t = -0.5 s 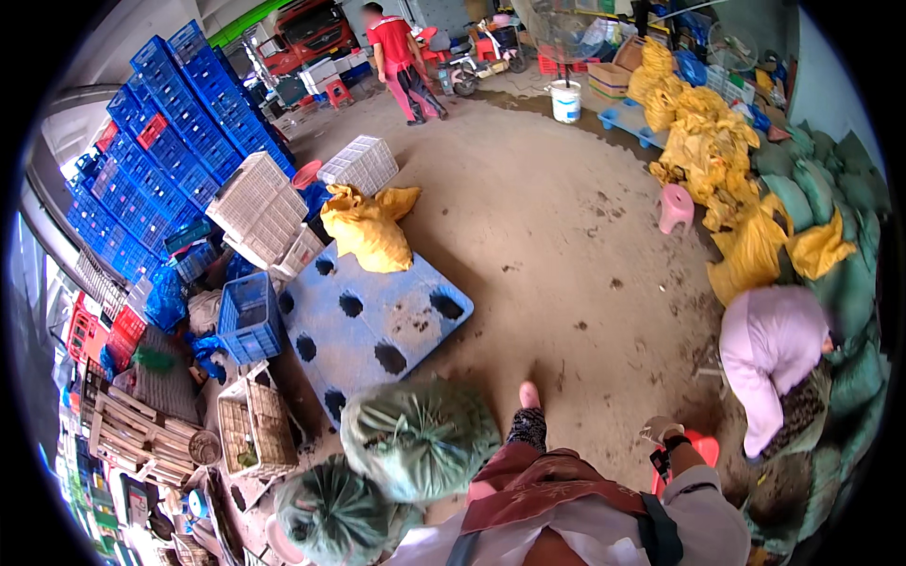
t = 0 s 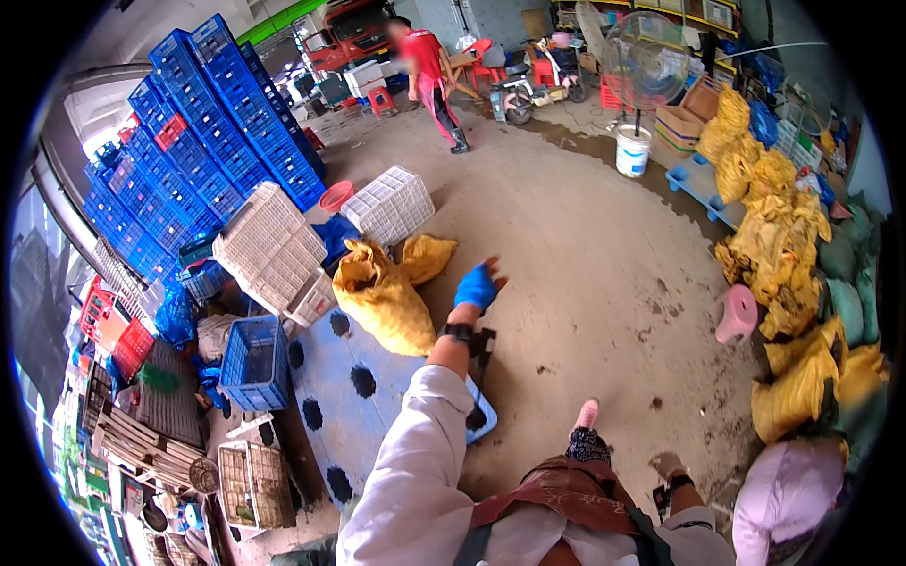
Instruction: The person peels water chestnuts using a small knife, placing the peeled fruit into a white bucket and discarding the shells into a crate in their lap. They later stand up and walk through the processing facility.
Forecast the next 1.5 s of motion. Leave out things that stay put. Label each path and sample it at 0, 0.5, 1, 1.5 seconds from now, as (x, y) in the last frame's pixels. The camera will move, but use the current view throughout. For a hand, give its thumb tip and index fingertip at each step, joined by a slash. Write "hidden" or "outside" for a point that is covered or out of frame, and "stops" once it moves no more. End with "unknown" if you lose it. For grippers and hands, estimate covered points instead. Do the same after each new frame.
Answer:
left hand: (504, 278)/(496, 262) (454, 370)/(444, 371) (461, 228)/(455, 225) (442, 203)/(438, 204)
right hand: (648, 464)/(651, 464) (635, 303)/(638, 303) (593, 212)/(596, 215) (549, 164)/(556, 166)

